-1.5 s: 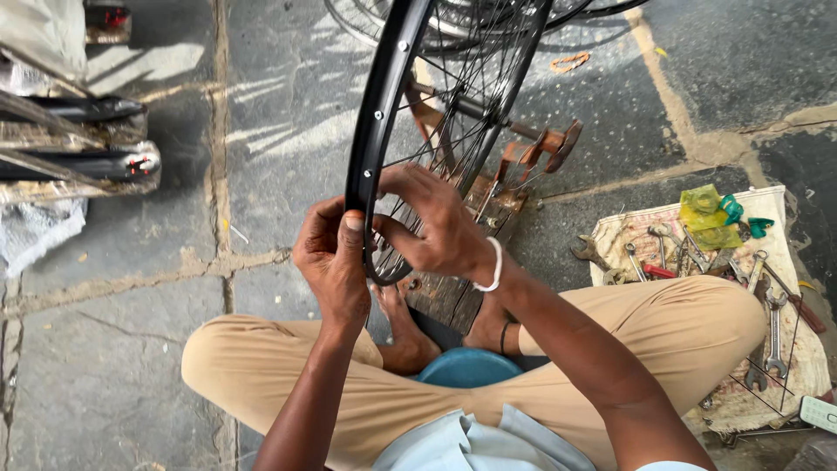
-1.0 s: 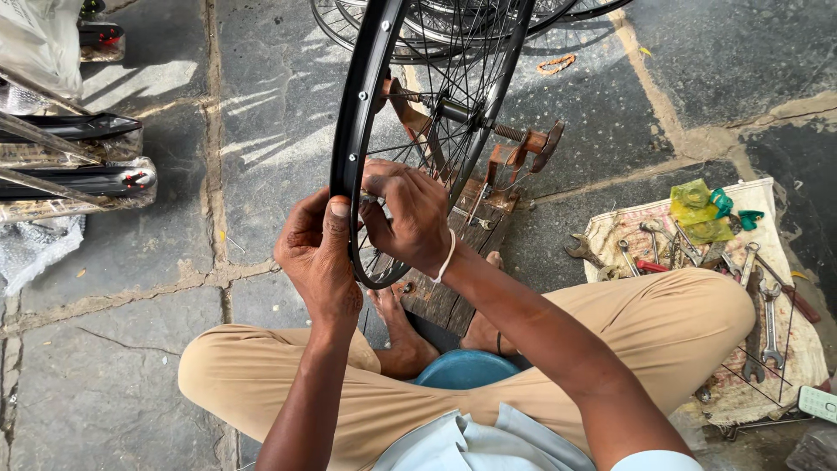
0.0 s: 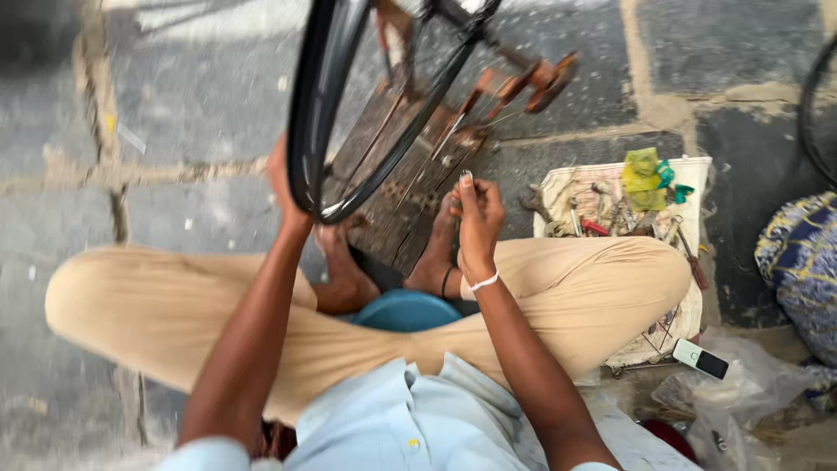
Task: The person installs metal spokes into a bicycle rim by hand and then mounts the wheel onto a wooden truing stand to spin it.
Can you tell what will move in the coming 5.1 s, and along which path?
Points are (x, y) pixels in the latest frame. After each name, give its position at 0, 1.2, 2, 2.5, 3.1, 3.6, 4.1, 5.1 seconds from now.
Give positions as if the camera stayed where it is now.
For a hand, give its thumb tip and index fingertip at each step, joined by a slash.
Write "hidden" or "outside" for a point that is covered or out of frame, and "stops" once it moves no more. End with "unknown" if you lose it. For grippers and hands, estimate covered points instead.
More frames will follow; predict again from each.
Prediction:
small round metal spoke wrench: (466, 177) (413, 207) (346, 233) (397, 210) (414, 197) stops
rusty clamp screw knob: (551, 82) (551, 82) (551, 82) (551, 82) (539, 102) (550, 101) (552, 87) (508, 89)
dark rusty clamp screw knob: hidden hidden hidden hidden outside (366, 9) (352, 13) (344, 16)
left hand: (289, 155)/(300, 156) (354, 164)/(347, 175) (352, 174)/(341, 177) (354, 171)/(345, 173) outside outside/(367, 16) outside/(360, 6) outside
right hand: (468, 191)/(465, 193) (415, 211)/(419, 217) (337, 229)/(353, 227) (378, 217)/(390, 211) (604, 80)/(569, 87) (542, 88)/(550, 93) (545, 80)/(552, 83) (515, 98)/(524, 94)

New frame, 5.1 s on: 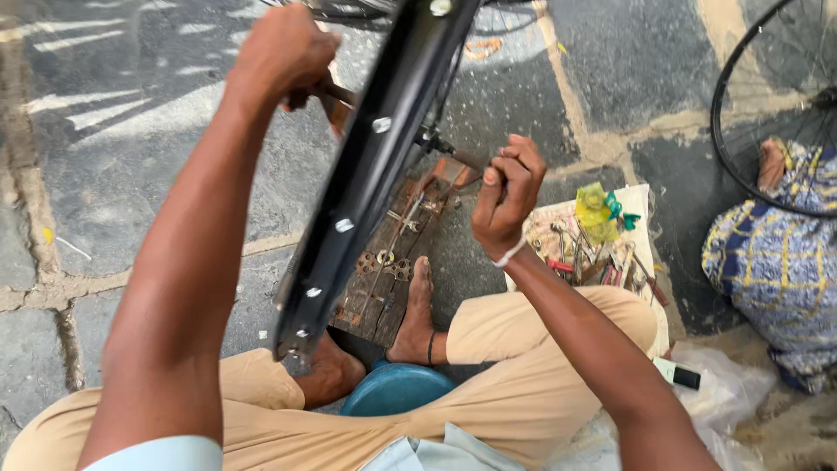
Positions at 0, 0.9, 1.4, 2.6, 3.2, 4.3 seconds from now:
black spoked bicycle wheel: (395, 128) (395, 128) (395, 128) (571, 179) (607, 212) (749, 318)
rusty clamp screw knob: (500, 178) (504, 176) (503, 180) (522, 165) (548, 175) (548, 175)
dark rusty clamp screw knob: (303, 86) (329, 84) (323, 83) (345, 53) stops
left hand: (331, 22)/(307, 66) (316, 15)/(323, 14) (307, 17)/(329, 37) (465, 130)/(437, 31) (496, 158)/(507, 99) (471, 174)/(489, 122)
right hand: (492, 167)/(497, 160) (514, 141)/(501, 152) (512, 142)/(501, 154) (513, 111)/(581, 73) (438, 235)/(484, 196) (427, 247)/(477, 203)

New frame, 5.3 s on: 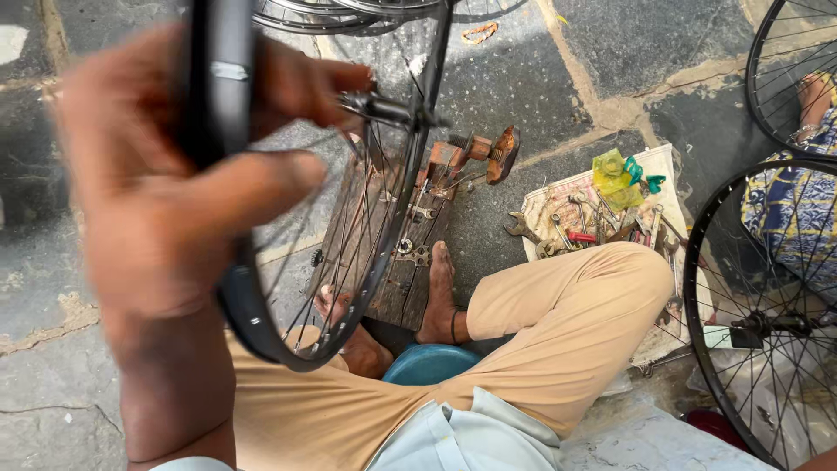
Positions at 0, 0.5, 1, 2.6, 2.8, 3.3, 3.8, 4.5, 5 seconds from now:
black spoked bicycle wheel: (364, 110) (86, 39) hidden (135, 54) stops
black spoked bicycle wheel: (774, 327) (771, 351) (744, 333) outside outside (207, 15) (316, 91) (289, 100) (275, 104)
rusty clamp screw knob: (502, 154) (502, 154) (502, 154) (502, 154) (502, 154) (502, 154) (502, 154) (502, 154) (468, 162)
left hand: (297, 203)/(308, 154) outside unknown
right hand: (669, 211)/(699, 198) (687, 213)/(715, 203) (703, 194)/(730, 188) outside (536, 246)/(553, 238) (549, 114)/(560, 102) (554, 113)/(556, 105) (523, 137)/(527, 124) (480, 170)/(482, 124)

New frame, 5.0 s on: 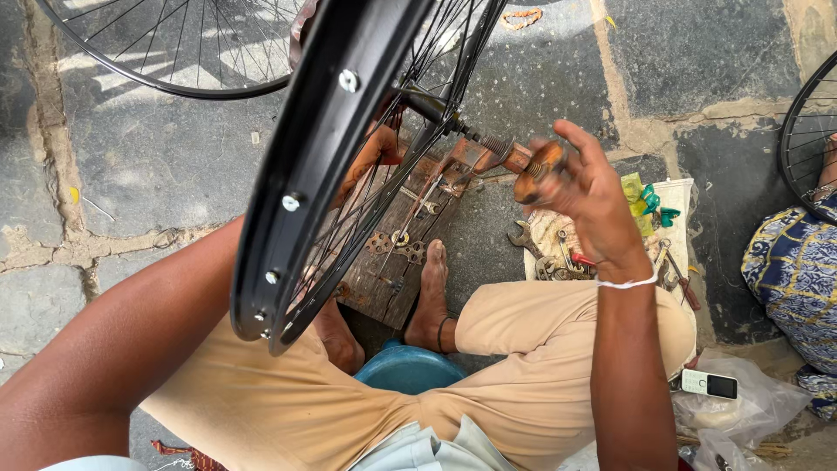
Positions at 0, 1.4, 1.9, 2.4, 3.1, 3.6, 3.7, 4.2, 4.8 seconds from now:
black spoked bicycle wheel: (405, 105) (396, 97) (404, 97) (459, 70) (451, 72) (415, 72) stops
rusty clamp screw knob: (539, 171) (534, 160) (533, 158) (535, 132) (581, 140) (530, 137) (537, 137) (523, 136) (526, 148)
left hand: (407, 137)/(396, 124) (388, 135)/(384, 119) (385, 131)/(383, 122) (405, 102)/(406, 83) (318, 134)/(315, 130) outside outside (339, 14)/(330, 33) outside
right hand: (546, 181)/(553, 125) (543, 173)/(539, 136) (594, 135)/(538, 160) (611, 103)/(555, 95) (580, 94)/(553, 108) (494, 160)/(523, 116) (526, 116)/(543, 92) (488, 145)/(515, 118) (538, 95)/(532, 127)

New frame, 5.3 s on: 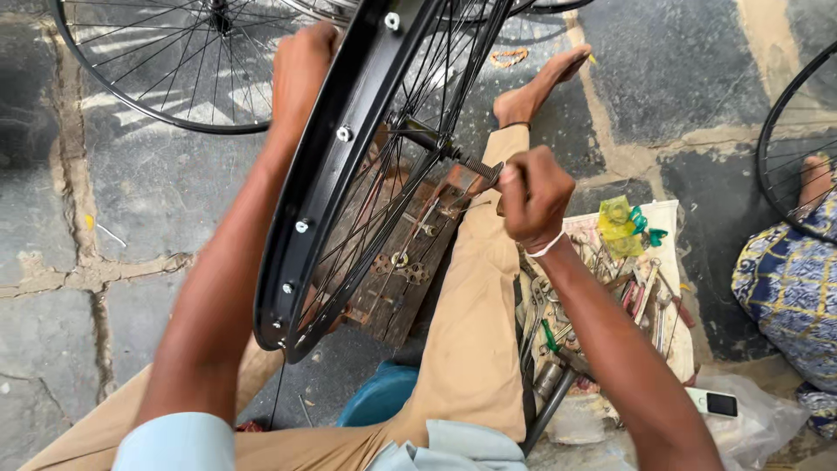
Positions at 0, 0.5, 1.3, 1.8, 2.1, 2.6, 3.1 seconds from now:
black spoked bicycle wheel: (405, 133) (405, 133) (405, 133) (405, 133) (405, 133) (405, 133) (350, 171)
rusty clamp screw knob: (510, 186) (513, 177) (507, 176) (520, 178) (535, 194) (509, 192) (509, 192)
dark rusty clamp screw knob: hidden hidden (334, 82) (355, 82) (352, 108) hidden hidden
left hand: (354, 48)/(337, 59) (337, 24)/(326, 43) (317, 36)/(307, 34) (349, 17)/(337, 21) (349, 58)/(344, 63) (192, 217)/(238, 194) (314, 306)/(293, 297)
right hand: (501, 171)/(510, 168) (489, 168)/(509, 160) (488, 154)/(495, 159) (475, 173)/(495, 164) (509, 151)/(506, 172) (403, 257)/(411, 252) (388, 265)/(395, 254)

